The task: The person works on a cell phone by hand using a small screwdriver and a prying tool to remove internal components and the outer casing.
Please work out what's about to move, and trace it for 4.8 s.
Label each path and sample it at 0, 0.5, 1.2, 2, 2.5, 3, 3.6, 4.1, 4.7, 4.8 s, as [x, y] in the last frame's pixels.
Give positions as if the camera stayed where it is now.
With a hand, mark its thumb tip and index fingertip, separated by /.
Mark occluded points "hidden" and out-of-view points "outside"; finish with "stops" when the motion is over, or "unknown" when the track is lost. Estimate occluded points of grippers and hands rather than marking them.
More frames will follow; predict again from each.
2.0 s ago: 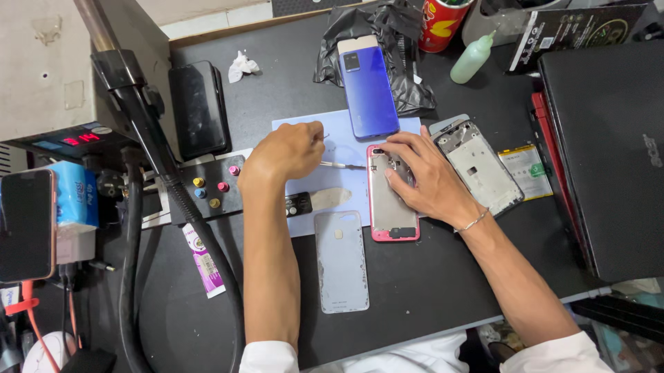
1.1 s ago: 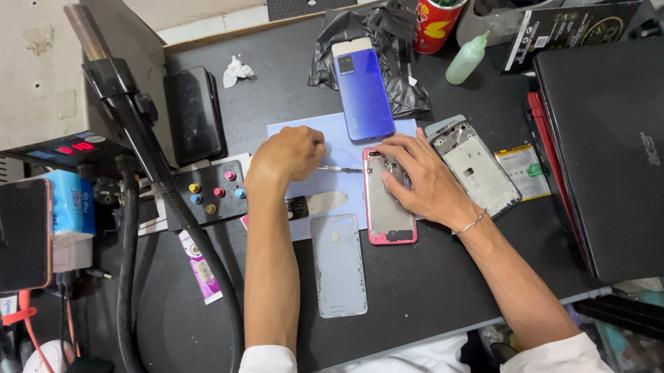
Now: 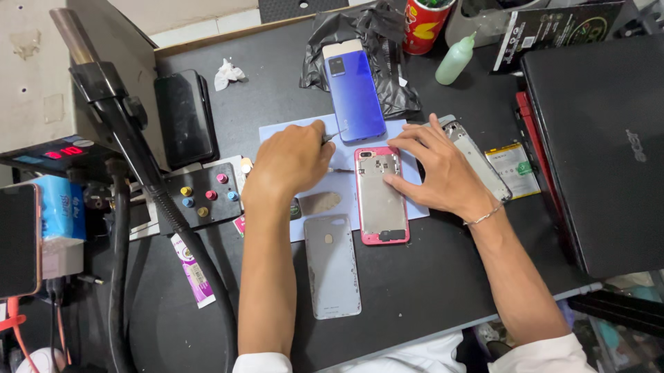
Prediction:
small precision screwdriver: [326, 138] [345, 138] [365, 126] [376, 133] [391, 133] [402, 118] hidden hidden hidden hidden
left hand: [326, 147]/[313, 147] [350, 148]/[345, 130] [390, 136]/[370, 125] [388, 140]/[374, 132] [398, 141]/[391, 127] [389, 147]/[394, 128] [390, 141]/[395, 121] [387, 153]/[395, 128] [378, 158]/[395, 119] [386, 145]/[386, 128]
right hand: [389, 181]/[391, 146] [387, 193]/[391, 147] [389, 194]/[390, 147] stops

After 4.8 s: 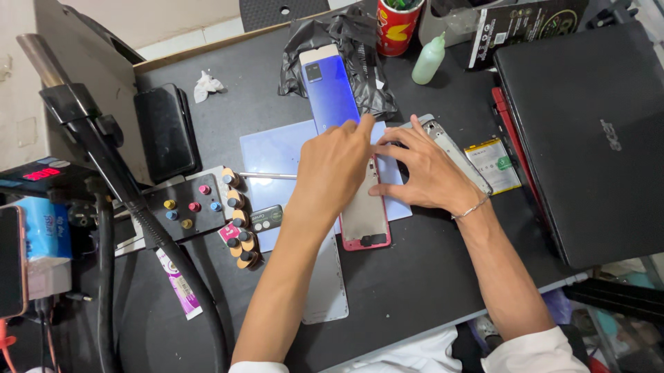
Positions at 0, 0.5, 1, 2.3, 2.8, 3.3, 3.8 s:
left hand: [363, 147]/[362, 131] [362, 145]/[365, 129] [375, 137]/[368, 123] stops

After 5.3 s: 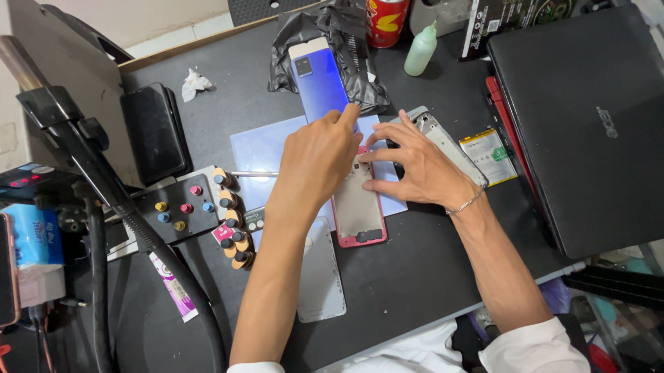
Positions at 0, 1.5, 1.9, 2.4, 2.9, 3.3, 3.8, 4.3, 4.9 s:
left hand: [358, 136]/[346, 124] [259, 164]/[268, 151] [259, 164]/[268, 151] [258, 166]/[265, 147] [261, 163]/[263, 144] [264, 149]/[262, 135] [259, 148]/[255, 133] [254, 145]/[249, 133] [266, 145]/[262, 142]
right hand: [368, 189]/[362, 164] [302, 198]/[292, 170] [298, 199]/[293, 170] [302, 194]/[294, 163] [306, 191]/[302, 159] [301, 170]/[298, 157] [293, 166]/[297, 161] [306, 164]/[300, 158] [351, 188]/[346, 162]

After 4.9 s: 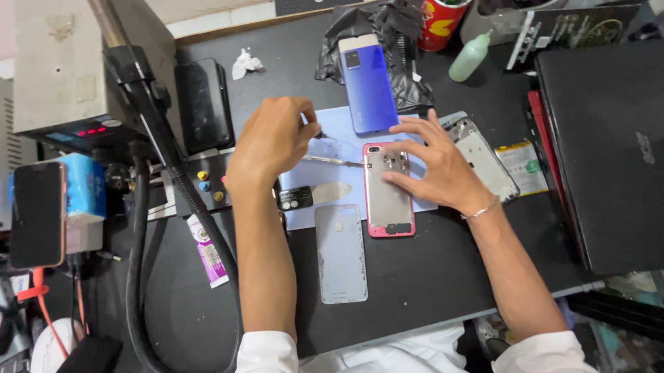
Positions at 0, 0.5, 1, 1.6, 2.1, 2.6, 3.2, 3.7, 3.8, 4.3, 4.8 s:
small precision screwdriver: [316, 133] [363, 125] [398, 147] [400, 152] [405, 155] hidden hidden hidden hidden hidden hidden
left hand: [316, 127]/[311, 123] [375, 133]/[364, 120] [404, 157]/[402, 145] [401, 160]/[401, 148] [405, 158]/[408, 146] [419, 153]/[430, 134] [425, 148]/[438, 126] [418, 146]/[410, 130] [412, 159]/[428, 124] [416, 150]/[412, 132] [408, 168]/[426, 141]
right hand: [388, 179]/[388, 153] [411, 205]/[403, 148] [412, 210]/[410, 147] [412, 212]/[411, 146] [410, 213]/[410, 142] [415, 222]/[409, 148] [413, 237]/[412, 143] [411, 235]/[411, 147] [412, 236]/[411, 145] [412, 233]/[413, 148] [411, 233]/[408, 140]

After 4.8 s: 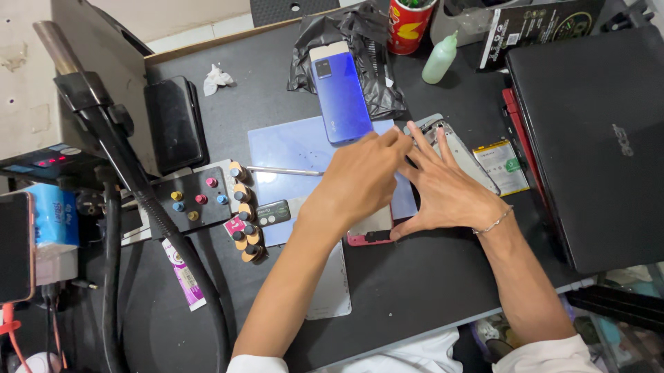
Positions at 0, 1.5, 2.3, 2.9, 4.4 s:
left hand: [384, 176]/[400, 148] [383, 171]/[402, 140] [389, 156]/[390, 138] [389, 149]/[379, 136] [388, 156]/[385, 139]

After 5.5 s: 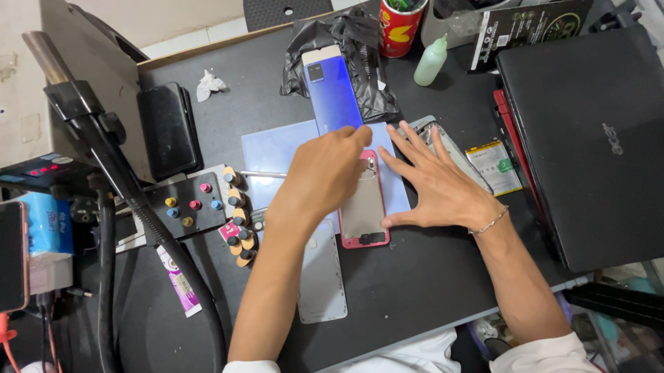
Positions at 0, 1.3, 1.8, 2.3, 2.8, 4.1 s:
small precision screwdriver: hidden [300, 168] [298, 165] [291, 164] [303, 158] [342, 156]
opened pink phone: [362, 200] [357, 204] [357, 204] [357, 204] [357, 204] [367, 188]
left hand: [356, 159]/[358, 144] [286, 169]/[287, 160] [283, 170]/[283, 158] [273, 169]/[278, 160] [300, 165]/[295, 163] [348, 205]/[346, 196]
right hand: [385, 228]/[381, 147] [315, 221]/[308, 170] [316, 217]/[309, 172] [319, 213]/[314, 166] [369, 213]/[359, 159] [368, 237]/[368, 156]

